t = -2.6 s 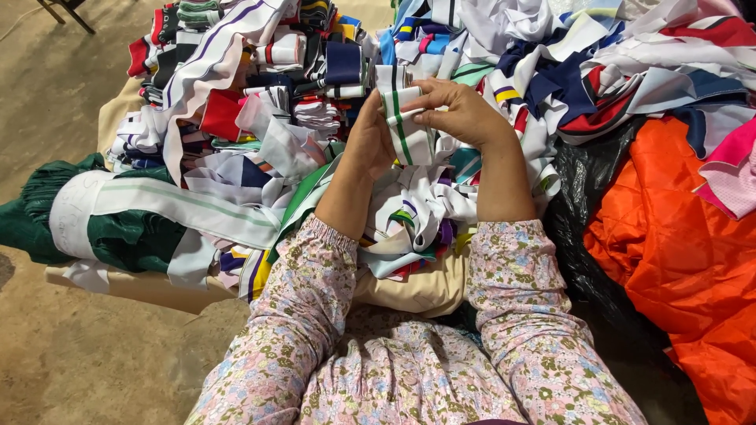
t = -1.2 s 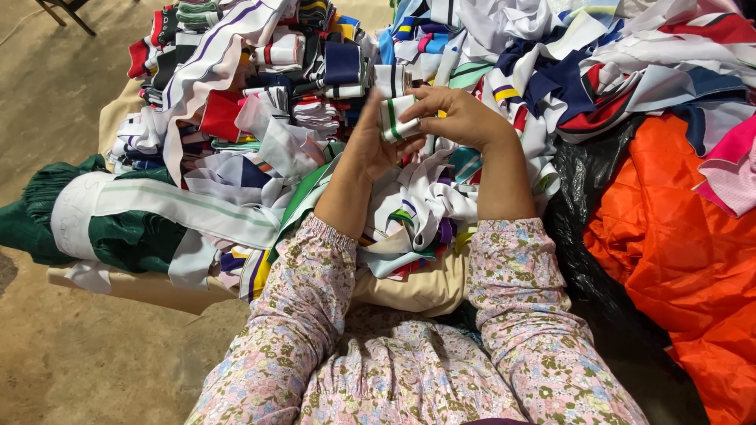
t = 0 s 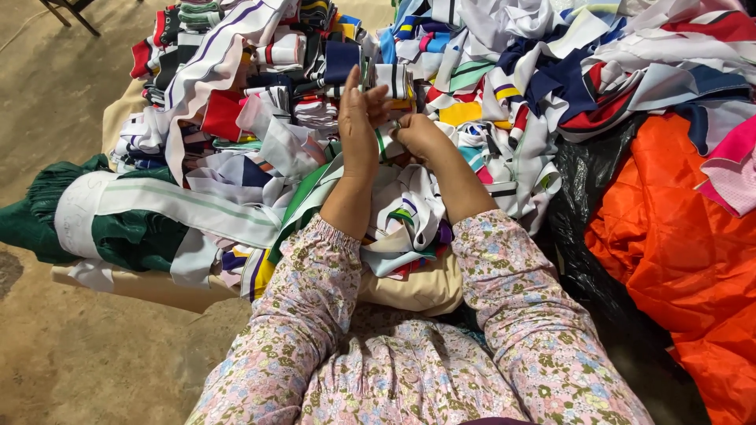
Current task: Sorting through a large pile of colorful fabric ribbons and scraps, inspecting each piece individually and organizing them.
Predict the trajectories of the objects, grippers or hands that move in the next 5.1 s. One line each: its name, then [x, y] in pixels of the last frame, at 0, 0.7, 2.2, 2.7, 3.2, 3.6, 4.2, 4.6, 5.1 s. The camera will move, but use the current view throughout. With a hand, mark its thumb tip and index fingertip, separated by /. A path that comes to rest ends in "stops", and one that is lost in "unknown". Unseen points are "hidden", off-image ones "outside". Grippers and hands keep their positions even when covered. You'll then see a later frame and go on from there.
red ribbon with white ends: hidden hidden [433, 106] [444, 104] [397, 116] [412, 99] [457, 87] [485, 81] [425, 126]
left hand: [352, 92]/[353, 68] [383, 99]/[380, 84] [404, 105]/[410, 89] [428, 150]/[441, 159] [375, 94]/[389, 72] [369, 93]/[388, 69] [423, 132]/[427, 156] [390, 105]/[392, 67] [394, 103]/[415, 113]
right hand: [392, 134]/[390, 132] [397, 147]/[390, 132] [449, 61]/[445, 67] [494, 42]/[487, 47] [422, 88]/[413, 100] [432, 120]/[419, 122] [472, 56]/[460, 47] [499, 95]/[461, 74] [433, 104]/[413, 118]

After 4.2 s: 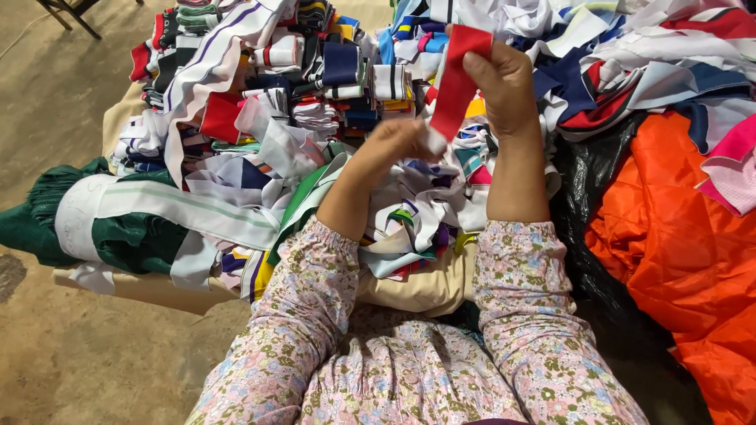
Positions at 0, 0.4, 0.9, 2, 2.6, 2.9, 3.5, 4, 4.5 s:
red ribbon with white ends: [456, 85] [484, 79] [424, 125] [438, 99] [458, 84] [468, 114] [422, 128] [403, 119] [406, 118]
left hand: [422, 131]/[426, 155] [389, 104]/[391, 65] [393, 102]/[414, 112] [422, 147]/[446, 148] [410, 120]/[429, 110] [431, 158]/[437, 173] [408, 111]/[439, 114] [387, 103]/[407, 104] [391, 101]/[421, 105]
right hand: [471, 54]/[459, 44] [499, 93]/[460, 72] [432, 103]/[411, 117] [478, 38]/[475, 34] [507, 43]/[516, 34] [498, 43]/[502, 38] [446, 72]/[449, 57] [416, 155]/[398, 134] [413, 89]/[409, 85]

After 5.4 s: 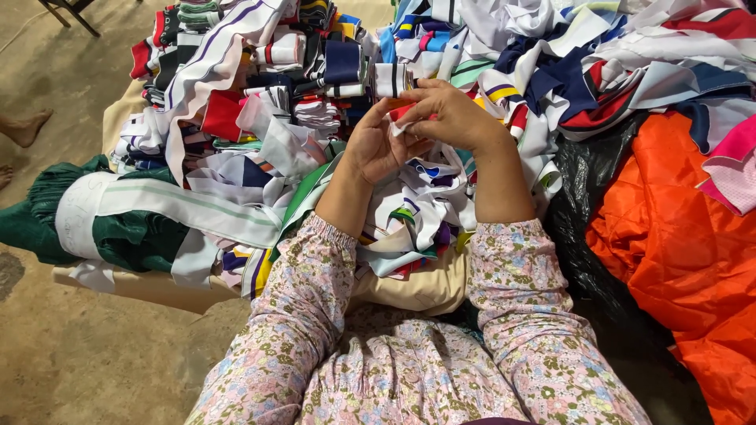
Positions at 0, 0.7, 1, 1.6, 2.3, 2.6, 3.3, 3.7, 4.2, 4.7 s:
red ribbon with white ends: [404, 117] [423, 152] [428, 132] [420, 161] [420, 152] [423, 150] [420, 148] [417, 136] [425, 124] [419, 120]
left hand: [390, 98]/[418, 101] [401, 130]/[454, 148] [422, 123]/[455, 126] [396, 97]/[430, 104] [415, 110]/[426, 105] [422, 116]/[428, 95] [404, 103]/[420, 108] [408, 113]/[412, 88] [419, 111]/[424, 87] [414, 104]/[440, 118]
right hand: [408, 131]/[395, 125] [441, 85]/[431, 85] [452, 52]/[445, 51] [412, 106]/[401, 100] [448, 63]/[428, 95] [422, 89]/[417, 90] [418, 108]/[410, 96] [432, 104]/[411, 84] [425, 85]/[420, 77] [422, 83]/[417, 71]

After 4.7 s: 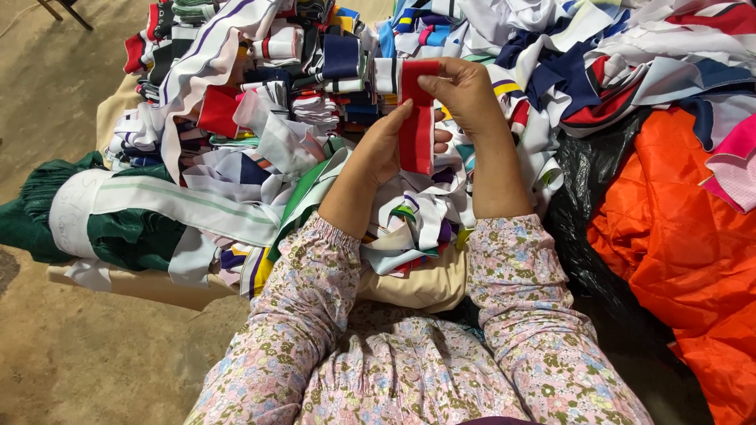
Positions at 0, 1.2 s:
left hand: [411, 100]/[438, 114] [421, 113]/[434, 122]

